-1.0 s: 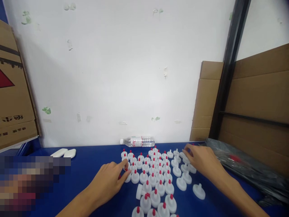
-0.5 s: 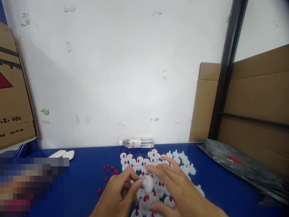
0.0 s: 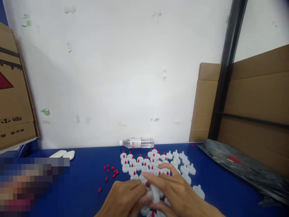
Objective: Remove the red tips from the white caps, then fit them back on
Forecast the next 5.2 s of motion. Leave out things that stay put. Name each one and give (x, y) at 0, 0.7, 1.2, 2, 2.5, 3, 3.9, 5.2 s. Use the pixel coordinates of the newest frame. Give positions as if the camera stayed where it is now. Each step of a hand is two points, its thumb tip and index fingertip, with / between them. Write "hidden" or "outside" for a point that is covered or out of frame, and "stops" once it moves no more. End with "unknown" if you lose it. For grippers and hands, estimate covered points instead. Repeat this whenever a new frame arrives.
white nozzle cap: (154, 193) (147, 184) (173, 162) (194, 145) (200, 164) (194, 165) stops
white nozzle cap: hidden hidden hidden (122, 205) (122, 205) (122, 205) (152, 200) (192, 152)
small red tip: hidden hidden hidden (121, 197) (121, 197) (121, 197) (141, 200) hidden
left hand: (148, 197)/(143, 209) (140, 184)/(136, 198) (149, 181)/(143, 201) (127, 170)/(126, 177) (125, 178)/(120, 187) (130, 180)/(119, 192) (143, 197)/(142, 202) (124, 183)/(123, 185)
right hand: (152, 206)/(145, 177) (150, 210)/(148, 174) (152, 192)/(148, 178) (193, 143)/(195, 144) (190, 154)/(197, 161) (189, 148)/(198, 157) outside/(143, 185) (191, 148)/(192, 150)

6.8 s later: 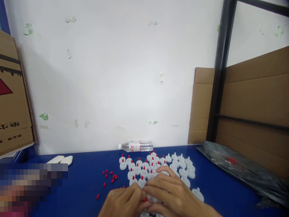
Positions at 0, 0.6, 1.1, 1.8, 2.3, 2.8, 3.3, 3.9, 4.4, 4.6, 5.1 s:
white nozzle cap: (150, 199) (181, 146) (186, 153) hidden hidden hidden hidden hidden hidden hidden hidden
white nozzle cap: (123, 166) (123, 166) (123, 166) (123, 166) (123, 165) (123, 170) (132, 170) (149, 189) (148, 191) (158, 168) (191, 147)
small red tip: (123, 160) (123, 160) (123, 160) hidden hidden hidden hidden (143, 187) hidden hidden hidden
left hand: (144, 199)/(143, 201) (122, 163)/(120, 170) (128, 178)/(129, 185) (123, 171)/(127, 168) (121, 167)/(125, 161) (120, 167)/(125, 167) (127, 170)/(132, 170) (140, 187)/(143, 184) (136, 186)/(140, 196) (134, 179)/(131, 195) (126, 172)/(129, 176)
right hand: (147, 209)/(144, 194) (177, 146)/(177, 145) (184, 149)/(187, 148) (185, 148)/(187, 148) (184, 145)/(187, 147) (183, 145)/(186, 147) (170, 153)/(168, 149) (148, 195)/(144, 185) (145, 199)/(145, 188) (157, 172)/(154, 168) (190, 146)/(191, 147)

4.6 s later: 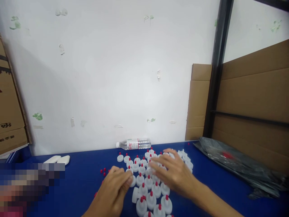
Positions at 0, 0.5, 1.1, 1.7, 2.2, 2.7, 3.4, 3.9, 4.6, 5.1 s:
white nozzle cap: (154, 165) (187, 143) (189, 152) hidden hidden hidden hidden hidden hidden hidden
white nozzle cap: (120, 158) (120, 158) (120, 158) (120, 159) (114, 164) (134, 167) (162, 160) (189, 144) hidden hidden
small red tip: (120, 153) (120, 153) (120, 153) (117, 157) (115, 160) hidden hidden hidden hidden hidden
left hand: (131, 177)/(128, 192) (123, 170)/(126, 174) (123, 169)/(123, 176) (117, 163)/(124, 152) (114, 160)/(119, 158) (129, 172)/(130, 172) (120, 170)/(119, 184) (123, 174)/(124, 178) (121, 178)/(122, 182) (123, 168)/(129, 156)
right hand: (154, 169)/(151, 165) (187, 142)/(188, 144) (187, 151)/(192, 151) (186, 144)/(189, 148) (186, 142)/(188, 147) (152, 198)/(146, 161) (163, 161)/(159, 156) (187, 142)/(190, 143) (183, 148)/(184, 148) (183, 145)/(185, 144)

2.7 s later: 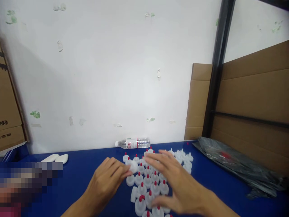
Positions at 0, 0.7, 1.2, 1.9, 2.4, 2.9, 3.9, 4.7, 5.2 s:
white nozzle cap: (133, 166) (162, 160) (188, 144) hidden hidden hidden hidden hidden hidden
white nozzle cap: (126, 158) (126, 158) (126, 158) (126, 158) (126, 158) (119, 163) (148, 186) (162, 156) (188, 143)
left hand: (128, 171)/(129, 171) (119, 169)/(118, 183) (122, 173)/(123, 177) (120, 176)/(121, 181) (122, 167)/(129, 155) (117, 160)/(123, 156) (136, 187)/(144, 183) (122, 169)/(121, 184) (124, 172)/(123, 179)
right hand: (151, 198)/(145, 160) (162, 161)/(158, 155) (187, 142)/(189, 143) (182, 148)/(183, 147) (183, 144)/(184, 144) (182, 140)/(183, 144) (147, 196)/(142, 180) (164, 159)/(159, 152) (186, 141)/(187, 141)

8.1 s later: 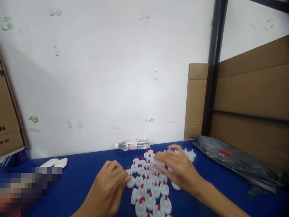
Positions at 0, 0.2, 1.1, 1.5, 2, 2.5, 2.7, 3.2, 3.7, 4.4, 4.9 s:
white nozzle cap: (158, 162) (183, 139) hidden hidden hidden hidden hidden hidden hidden hidden hidden
white nozzle cap: (129, 172) (129, 172) (129, 172) (129, 172) (129, 172) (131, 170) (145, 187) (173, 155) (185, 142) (198, 169) (198, 169)
white nozzle cap: (131, 183) (131, 183) (131, 183) (131, 183) (131, 183) (131, 183) (131, 183) (131, 183) (131, 183) (131, 185) (138, 177)
small red tip: (128, 168) (128, 168) (128, 168) (128, 168) (128, 168) (125, 173) (138, 194) (129, 186) (122, 180) hidden hidden
left hand: (126, 175)/(124, 189) (119, 165)/(118, 172) (121, 177)/(123, 181) (117, 178)/(119, 181) (123, 173)/(130, 165) (125, 174)/(126, 177) (136, 193)/(140, 197) (126, 179)/(123, 196) (124, 179)/(123, 184) (128, 180)/(134, 175) (130, 178)/(136, 178)
right hand: (156, 166)/(153, 160) (179, 138)/(179, 138) (186, 146)/(188, 144) (185, 146)/(186, 144) (183, 142)/(185, 141) (172, 145)/(170, 141) (162, 196)/(152, 172) (168, 153)/(161, 150) (180, 140)/(184, 142) (194, 164)/(196, 164) (162, 161)/(157, 152)

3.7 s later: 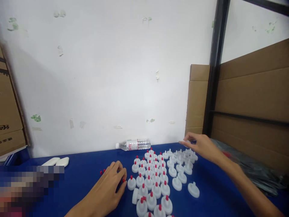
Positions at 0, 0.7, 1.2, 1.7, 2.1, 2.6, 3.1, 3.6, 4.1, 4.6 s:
white nozzle cap: (186, 143) (199, 170) stops
white nozzle cap: (131, 184) (132, 185) (139, 176) (151, 189) (185, 142) (201, 163) (201, 165) (201, 165) (201, 165) hidden
white nozzle cap: (135, 197) (135, 197) (135, 197) (135, 197) (135, 197) (135, 197) (136, 196) (127, 192) (129, 184) (131, 175)
left hand: (125, 179)/(125, 184) (130, 180)/(135, 175) (132, 178)/(138, 178) (137, 187)/(141, 192) (124, 168)/(121, 179) (125, 182)/(129, 185) (135, 196)/(140, 196) (127, 193)/(136, 189) (131, 184)/(137, 186) (130, 179)/(132, 184)
right hand: (181, 141)/(185, 143) (195, 165)/(197, 166) (163, 161)/(159, 153) (148, 194)/(145, 182) (181, 143)/(181, 142) (197, 157)/(203, 158) (189, 140)/(190, 144) (186, 141)/(186, 145) (184, 141)/(185, 146) (177, 142)/(176, 139)

